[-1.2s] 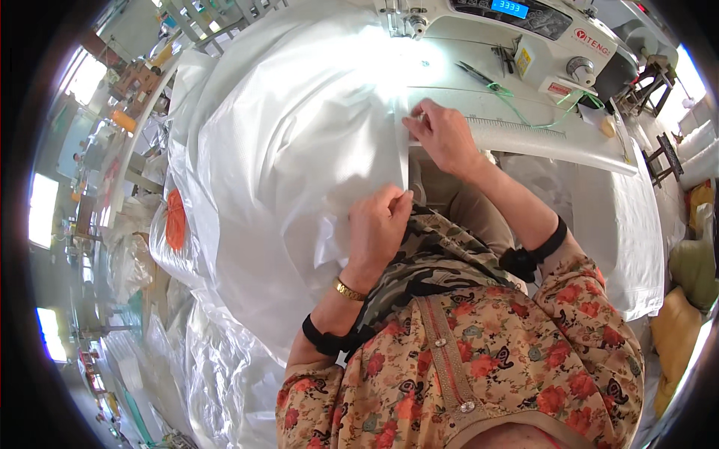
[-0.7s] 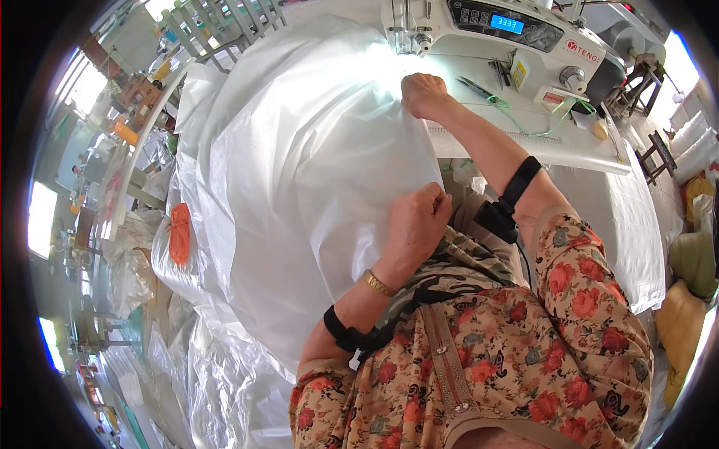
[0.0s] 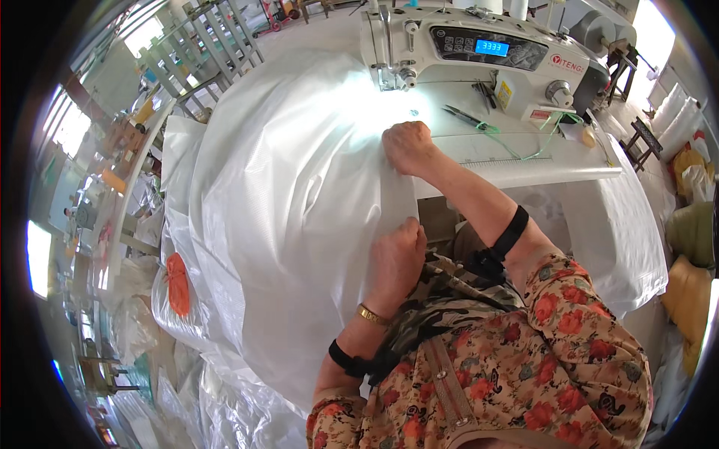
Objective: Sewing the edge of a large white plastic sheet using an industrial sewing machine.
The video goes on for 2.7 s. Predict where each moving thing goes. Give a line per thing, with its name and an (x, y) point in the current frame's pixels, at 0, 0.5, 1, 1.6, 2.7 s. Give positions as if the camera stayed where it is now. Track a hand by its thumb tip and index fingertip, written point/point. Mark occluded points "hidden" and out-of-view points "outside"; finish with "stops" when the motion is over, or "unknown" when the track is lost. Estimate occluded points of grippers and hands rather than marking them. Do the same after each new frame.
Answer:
large white plastic sheet: (301, 219) (295, 218) (301, 223) (289, 219) (290, 194)
left hand: (421, 231)/(414, 237) (426, 194)/(422, 201) (432, 192)/(433, 201) (385, 222)/(385, 193) (402, 148)/(389, 131)
right hand: (402, 157)/(399, 152) (399, 132)/(402, 132) (403, 140)/(410, 141) (421, 191)/(420, 175) (420, 191)/(420, 172)

